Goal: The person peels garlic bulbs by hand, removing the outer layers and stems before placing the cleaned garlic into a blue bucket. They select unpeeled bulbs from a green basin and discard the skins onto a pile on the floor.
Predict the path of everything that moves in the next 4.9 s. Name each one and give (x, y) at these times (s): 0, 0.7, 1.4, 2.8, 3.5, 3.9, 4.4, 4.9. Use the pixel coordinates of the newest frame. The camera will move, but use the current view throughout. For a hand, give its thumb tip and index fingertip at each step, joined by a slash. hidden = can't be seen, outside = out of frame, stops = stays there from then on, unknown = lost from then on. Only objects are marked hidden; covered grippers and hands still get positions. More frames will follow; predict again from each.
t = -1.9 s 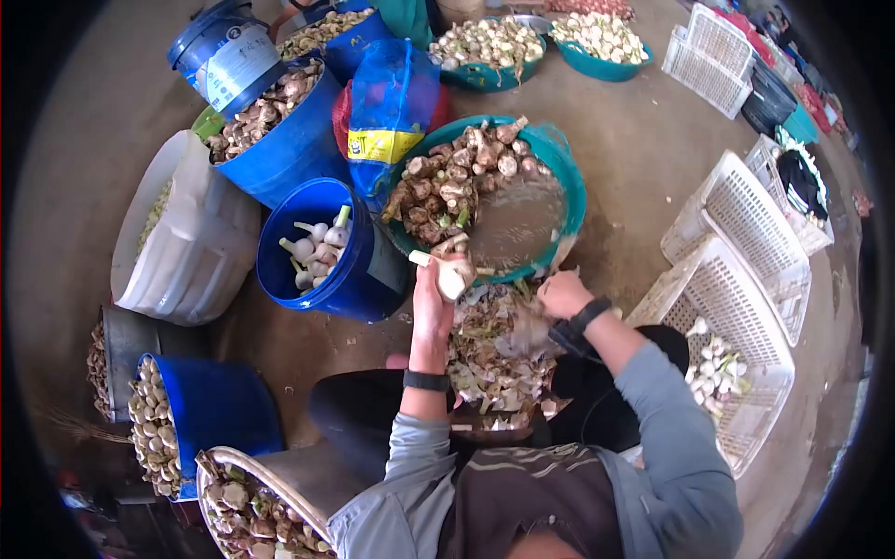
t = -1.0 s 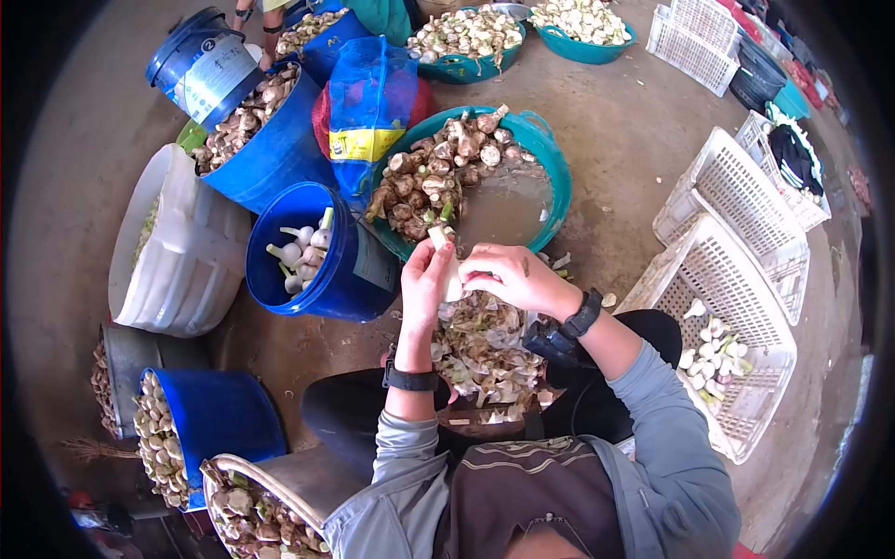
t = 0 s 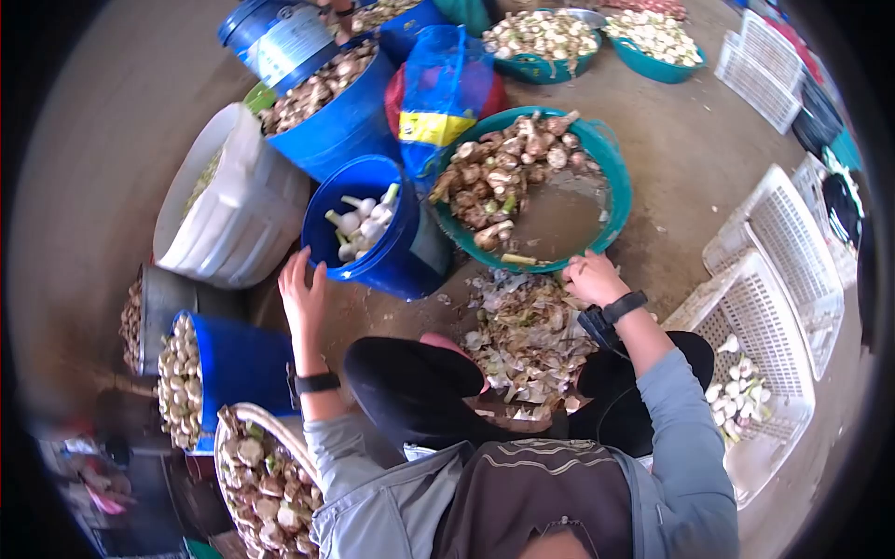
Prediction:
left hand: (320, 266)/(306, 250) (374, 372)/(361, 347) (563, 337)/(561, 316) (590, 355)/(588, 346) (595, 330)/(598, 321) (593, 333)/(592, 327) (565, 339)/(570, 330) (594, 337)/(596, 330)
right hand: (569, 283)/(569, 277) (404, 368)/(400, 320) (493, 290)/(498, 283) (500, 195)/(481, 188) (512, 227)/(505, 210) (519, 198)/(521, 184) (564, 158)/(556, 152) (535, 178)/(523, 147)

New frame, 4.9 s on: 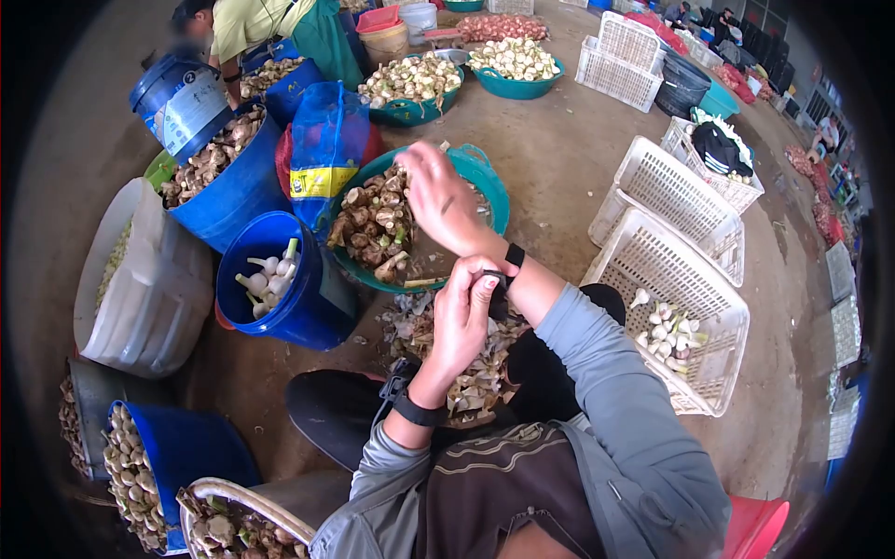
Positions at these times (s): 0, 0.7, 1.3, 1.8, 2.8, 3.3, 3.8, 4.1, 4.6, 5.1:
left hand: (496, 276)/(495, 272) (499, 302)/(500, 298) (517, 284)/(520, 273) (515, 306)/(519, 296) (504, 297)/(503, 294) (500, 306)/(502, 299) (502, 299)/(500, 290) (508, 292)/(507, 287) (514, 320)/(515, 314) (519, 333)/(523, 328)
right hand: (418, 182)/(406, 158) (432, 162)/(434, 155) (396, 230)/(393, 219) (435, 162)/(429, 162) (403, 211)/(398, 196) (413, 191)/(412, 189) (451, 169)/(451, 165) (415, 247)/(408, 233) (412, 263)/(412, 259) (413, 264)/(415, 260)

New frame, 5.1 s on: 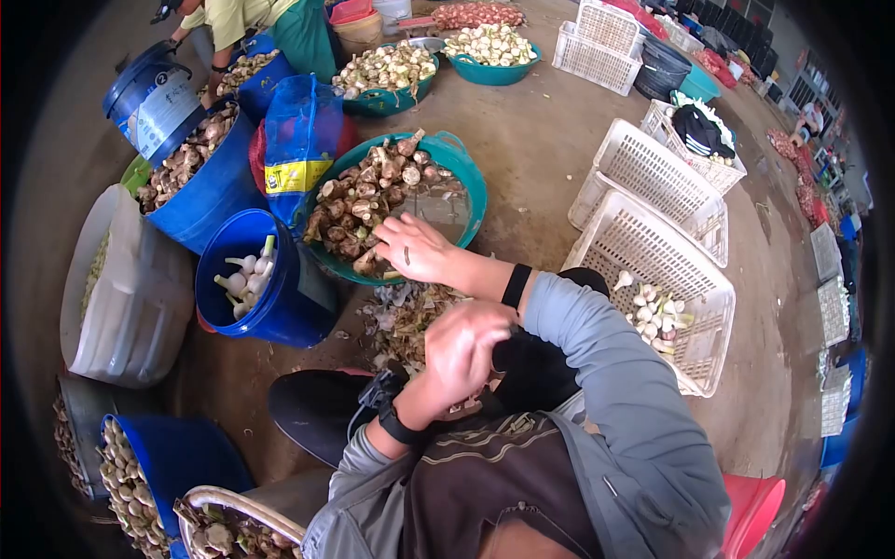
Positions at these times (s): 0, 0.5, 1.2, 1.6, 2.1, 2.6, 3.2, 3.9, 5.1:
garlic bulb with long green stem: hidden hidden hidden hidden hidden (373, 230) (399, 207) (421, 217) (409, 255)
left hand: (498, 323)/(502, 317) (495, 258)/(495, 251) (504, 257)/(507, 248) (511, 257)/(509, 248) (513, 274)/(516, 267) (369, 235)/(356, 217) (410, 214)/(394, 195) (439, 230)/(406, 194) (405, 246)/(407, 242)
right hand: (389, 255)/(390, 251) (383, 280)/(385, 276) (391, 278)/(389, 274) (394, 291)/(391, 285) (391, 307)/(392, 303) (394, 214)/(383, 209) (401, 198)/(398, 203) (428, 203)/(427, 212) (420, 247)/(417, 254)

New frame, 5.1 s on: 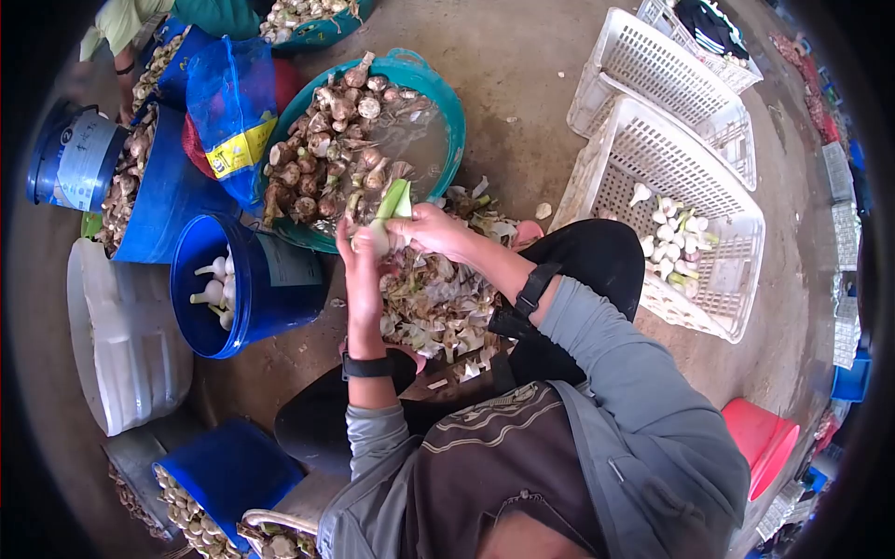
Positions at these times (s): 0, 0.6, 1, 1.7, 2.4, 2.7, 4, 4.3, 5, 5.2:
garlic bulb with long green stem: (373, 238) (370, 247) (384, 252) (389, 249) (364, 269) (346, 260) (210, 311) stops
garlic bulb with pale stem: hidden hidden hidden hidden hidden hidden (402, 176) (302, 192) (303, 249) (344, 251)
garlic skin with green stalk sheath: hidden hidden (410, 204) (396, 197) (385, 200) (428, 274) hidden hidden hidden hidden
left hand: (364, 231)/(367, 220) (373, 246)/(364, 242) (364, 252)/(393, 254) (339, 255)/(338, 244) (309, 286)/(320, 277) (281, 287)/(292, 270) (257, 222)/(249, 212) (325, 202)/(289, 181) (325, 251)/(287, 211) (373, 249)/(313, 224)
right hand: (385, 225)/(383, 232) (385, 235)/(378, 227) (406, 216)/(398, 226) (395, 206)/(392, 217) (380, 207)/(397, 220) (440, 257)/(442, 247) (409, 171)/(406, 166) (306, 178)/(303, 170) (313, 218)/(329, 230) (346, 236)/(359, 223)

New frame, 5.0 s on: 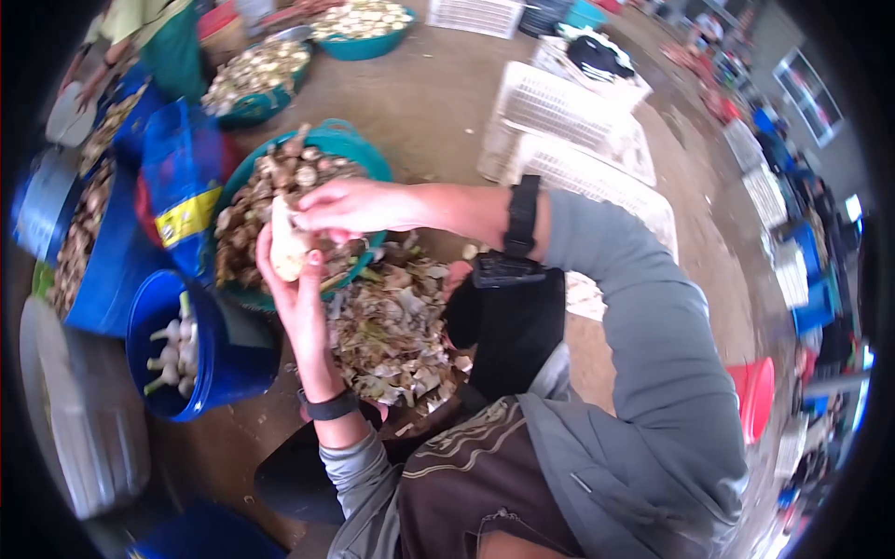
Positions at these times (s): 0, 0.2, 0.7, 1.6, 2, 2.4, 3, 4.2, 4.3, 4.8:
garlic bulb with pale stem: (288, 254) (306, 257) (329, 290) (342, 302) (349, 295) (315, 307) (276, 321) (168, 357) stops
left hand: (311, 250)/(273, 225) (347, 253)/(301, 228) (302, 287)/(320, 260) (352, 278)/(333, 259) (316, 285)/(317, 279) (275, 311)/(277, 294) (241, 283)/(241, 266) (319, 254)/(316, 247) (302, 254)/(297, 254) (283, 277)/(284, 272)
right hand: (299, 225)/(309, 241) (324, 243)/(331, 238) (330, 263)/(336, 278) (348, 233)/(336, 247) (347, 245)/(333, 245) (348, 255)/(341, 251) (257, 271)/(250, 266) (349, 242)/(347, 239) (329, 231)/(330, 233) (338, 200)/(331, 200)

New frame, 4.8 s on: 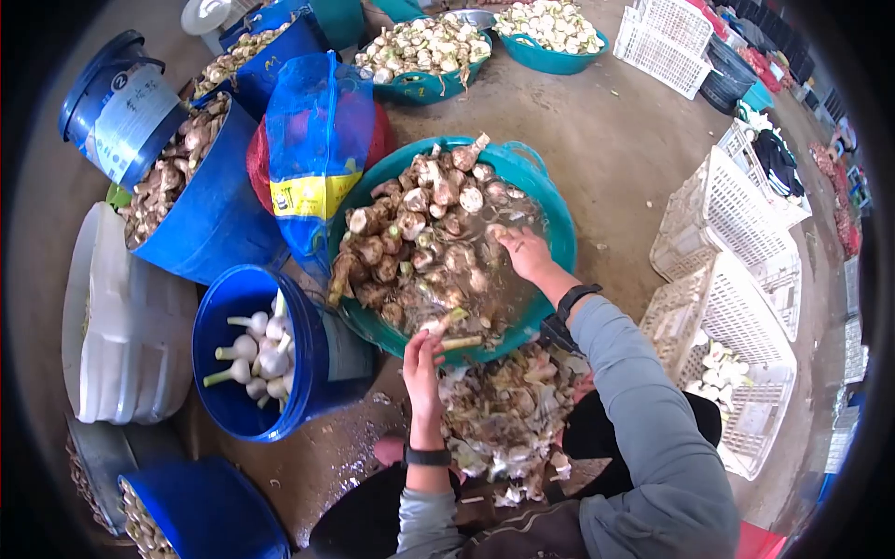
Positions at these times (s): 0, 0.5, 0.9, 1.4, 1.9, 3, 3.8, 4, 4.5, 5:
garlic bulb with thick stem: (498, 235) (455, 265) (497, 353) (525, 432) (494, 453) (420, 411) hidden hidden hidden hidden
garlic bulb with brownish skin: hidden hidden hidden hidden hidden hidden (461, 285) (432, 312) (474, 430) (444, 456)
left hand: (425, 342)/(425, 332) (462, 290)/(425, 261) (532, 386)/(481, 344) (486, 435)/(544, 402) (449, 482)/(495, 444) (386, 408)/(405, 392) (463, 315)/(438, 283) (458, 330)/(413, 294) (506, 453)/(465, 418) (411, 482)/(467, 452)
right hand: (508, 252)/(499, 247) (461, 252)/(452, 251) (510, 330)/(492, 325) (554, 446)/(542, 445) (535, 446)/(513, 434) (496, 453)/(487, 427) (463, 272)/(455, 274) (443, 288)/(429, 289) (494, 400)/(497, 415) (462, 436)/(457, 435)

